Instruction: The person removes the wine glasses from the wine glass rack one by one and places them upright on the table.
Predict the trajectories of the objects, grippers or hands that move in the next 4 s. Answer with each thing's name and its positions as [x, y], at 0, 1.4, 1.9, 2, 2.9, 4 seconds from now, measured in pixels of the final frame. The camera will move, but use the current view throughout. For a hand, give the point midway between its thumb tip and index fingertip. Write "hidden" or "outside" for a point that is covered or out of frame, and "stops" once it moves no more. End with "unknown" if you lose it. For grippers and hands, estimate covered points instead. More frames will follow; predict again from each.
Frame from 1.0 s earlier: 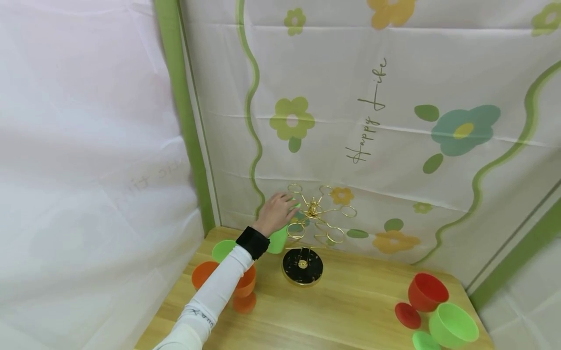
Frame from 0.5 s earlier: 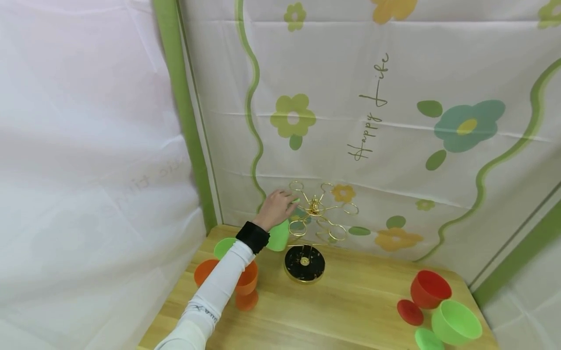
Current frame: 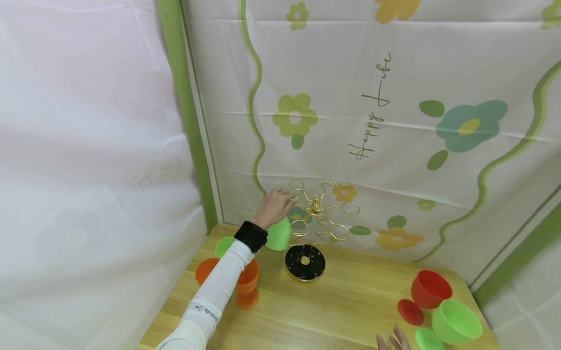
light green plastic wine glass: [279, 232] [283, 238] [295, 252] [298, 257] [323, 280] [340, 294]
left hand: [296, 200] [289, 208] [285, 218] [281, 223] [285, 268] [287, 298]

